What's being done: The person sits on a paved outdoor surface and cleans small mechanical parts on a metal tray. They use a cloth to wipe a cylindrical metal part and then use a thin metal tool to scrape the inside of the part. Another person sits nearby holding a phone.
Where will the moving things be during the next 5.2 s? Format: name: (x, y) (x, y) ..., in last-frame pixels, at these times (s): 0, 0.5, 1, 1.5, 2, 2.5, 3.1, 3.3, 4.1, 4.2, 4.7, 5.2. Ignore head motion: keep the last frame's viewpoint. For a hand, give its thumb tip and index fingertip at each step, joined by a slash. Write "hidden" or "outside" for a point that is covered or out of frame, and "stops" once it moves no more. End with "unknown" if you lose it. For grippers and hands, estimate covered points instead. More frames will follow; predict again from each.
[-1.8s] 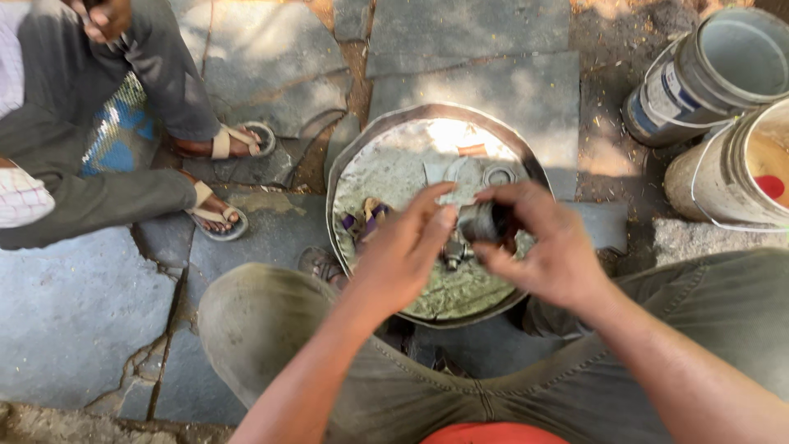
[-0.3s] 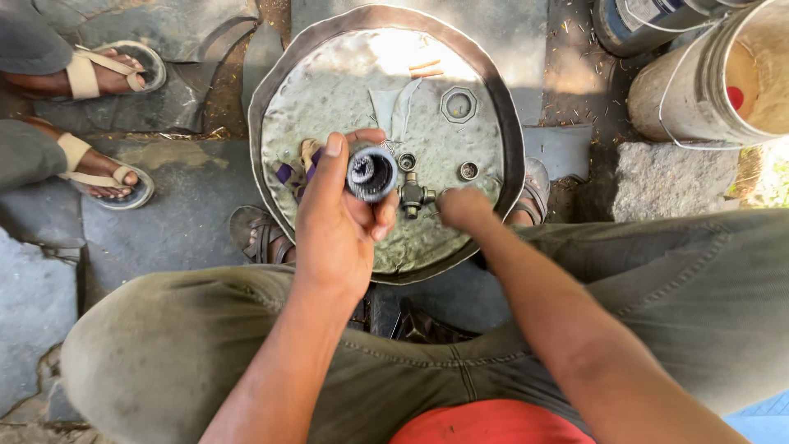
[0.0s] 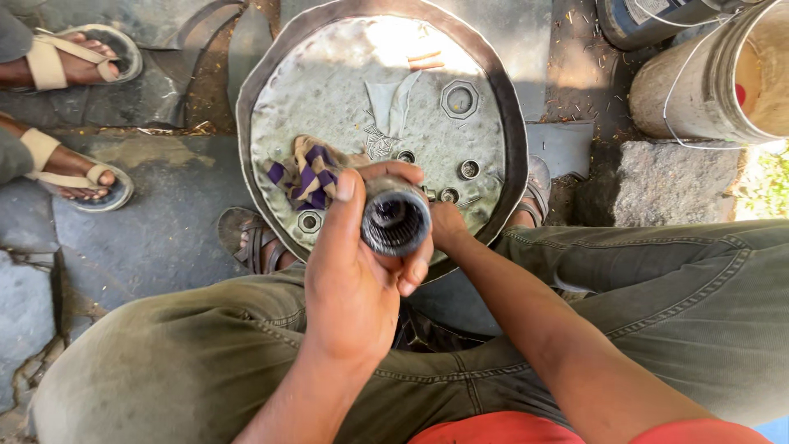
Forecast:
dark cylindrical splined metal part: (393, 220) (383, 207) (420, 242) (451, 228) (487, 263) (461, 289) (458, 295) (456, 297) (454, 287) (460, 278) (472, 300) (486, 333)
thin metal scraping tool: hidden hidden (561, 195) (516, 263) (519, 270) (506, 300) (502, 303) (500, 303) (496, 289) (508, 285) (525, 298) (510, 312)
left hand: (340, 173)/(413, 181) (334, 174)/(393, 176) (385, 198)/(430, 219) (426, 192)/(456, 210) (523, 301)/(511, 235) (489, 298)/(479, 265) (484, 318)/(479, 289) (482, 319)/(477, 290) (495, 318)/(480, 285) (502, 310)/(480, 275) (520, 350)/(493, 296) (523, 385)/(510, 340)
right hand: (424, 227)/(428, 226) (416, 236)/(416, 232) (646, 198)/(654, 197) (547, 303)/(528, 268) (522, 279)/(509, 275) (512, 312)/(507, 298) (506, 313)/(501, 305) (504, 315)/(496, 308) (503, 302)/(497, 291) (517, 297)/(507, 283) (532, 312)/(522, 290) (517, 317)/(517, 316)

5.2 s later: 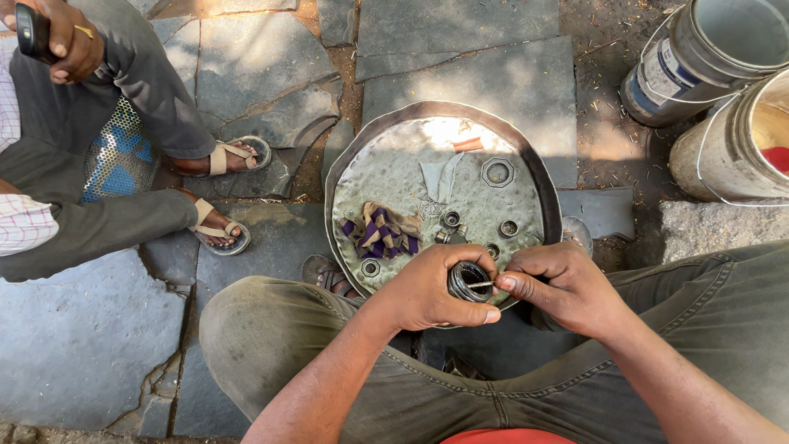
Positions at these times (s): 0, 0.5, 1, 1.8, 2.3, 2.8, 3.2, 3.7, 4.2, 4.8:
dark cylindrical splined metal part: (469, 282) (470, 280) (466, 280) (471, 269) (472, 265) (470, 279) (473, 285) stops
thin metal scraping tool: (499, 282) (499, 280) (495, 283) (502, 268) (499, 263) (491, 277) (491, 283) (493, 287) (495, 292) (495, 294)
left hand: (493, 319)/(490, 293) (498, 314)/(491, 273) (495, 314)/(487, 282) (493, 303)/(484, 246) (508, 288)/(479, 252) (495, 296)/(496, 265) (502, 302)/(517, 254) (504, 309)/(518, 271) (499, 326)/(517, 242) (507, 325)/(523, 235)
right hand: (501, 282)/(508, 290) (506, 277)/(520, 300) (509, 279)/(500, 298) (510, 271)/(509, 291) (503, 269)/(510, 275) (494, 279)/(513, 285) (499, 280)/(507, 301) (504, 284)/(495, 300) (500, 290)/(501, 299) (499, 289)/(502, 307)

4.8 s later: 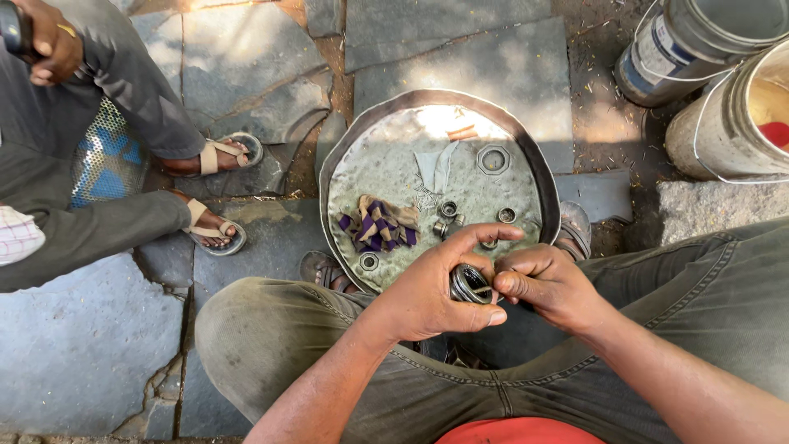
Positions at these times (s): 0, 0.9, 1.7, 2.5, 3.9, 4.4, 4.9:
dark cylindrical splined metal part: (470, 285) (482, 296) (465, 248) (476, 259) (473, 256) (474, 259) (477, 263)
thin metal scraping tool: (492, 289) (543, 218) (628, 199) (582, 262) (568, 291) (550, 292) (550, 291)
left hand: (503, 320)/(517, 229) (491, 336)/(533, 239) (496, 276)/(493, 224) (502, 293)/(494, 239) (506, 274)/(484, 235) (508, 280)/(491, 242) (512, 286)/(491, 251)
right hand: (495, 283)/(499, 302) (532, 259)/(531, 230) (617, 230)/(616, 206) (583, 270)/(574, 254) (530, 281)/(522, 264) (517, 279)/(512, 264) (517, 278)/(510, 265)

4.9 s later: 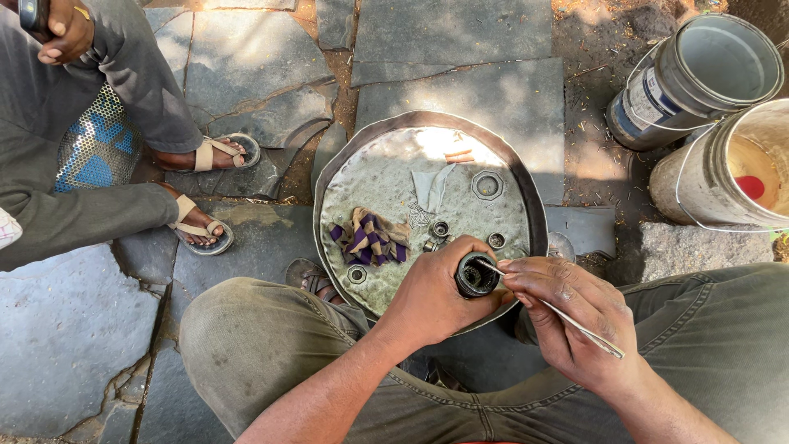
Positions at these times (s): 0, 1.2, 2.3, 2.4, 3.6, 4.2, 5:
thin metal scraping tool: (550, 307) (553, 315) (568, 302) (567, 304) (561, 315) stops
left hand: (510, 300)/(491, 264) (508, 308)/(494, 271) (512, 309)/(493, 262) (511, 312)/(499, 267) (493, 322)/(495, 277) stops
right hand: (518, 293)/(513, 279) (518, 302)/(514, 286) (535, 289)/(530, 275) (533, 291)/(530, 279) (523, 306)/(518, 292) (521, 309)/(517, 297) (530, 305)/(523, 294)

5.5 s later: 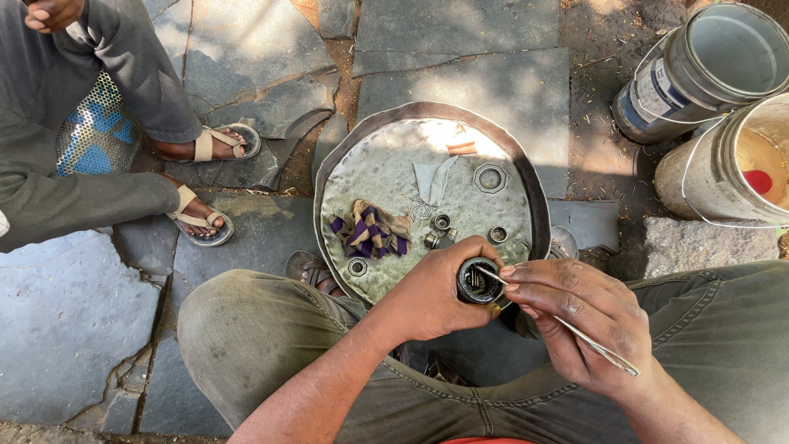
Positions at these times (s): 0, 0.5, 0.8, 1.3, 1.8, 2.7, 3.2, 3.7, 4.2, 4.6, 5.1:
dark cylindrical splined metal part: (478, 281) (480, 283) (482, 283) (480, 263) (485, 253) (475, 269) stops
thin metal scraping tool: (556, 318) (564, 313) (557, 320) (577, 304) (580, 297) (557, 310) (553, 309) (557, 310) (551, 316) (560, 316) (553, 313)
left hand: (494, 318)/(493, 271) (495, 320)/(496, 273) (493, 319)/(500, 268) (500, 298)/(492, 249) (492, 280)/(499, 224) (505, 290)/(491, 247) stops
right hand: (519, 304)/(511, 288) (520, 299)/(519, 287) (518, 307)/(512, 295) (537, 291)/(531, 278) (543, 285)/(535, 272) (523, 290)/(519, 276) (519, 291)/(515, 279) (521, 292)/(519, 278) (512, 298)/(509, 282) (523, 293)/(518, 281) (519, 291)/(514, 277)

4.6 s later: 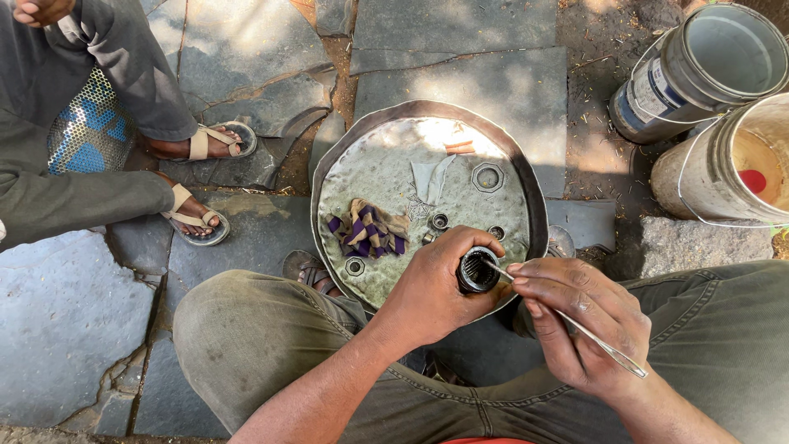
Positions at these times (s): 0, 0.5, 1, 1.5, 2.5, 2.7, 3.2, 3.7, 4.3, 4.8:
thin metal scraping tool: (562, 316) (555, 313) (570, 312) (556, 321) (564, 315) (559, 320) (546, 326) (555, 317) (561, 321) (553, 318)
right hand: (525, 293)/(521, 281) (521, 291)/(516, 277) (532, 293)/(527, 280) (517, 299)/(515, 288) (525, 296)/(523, 282) (516, 299)/(513, 289) (507, 310)/(503, 294) (517, 293)/(513, 281) (522, 297)/(518, 285) (523, 299)/(511, 284)

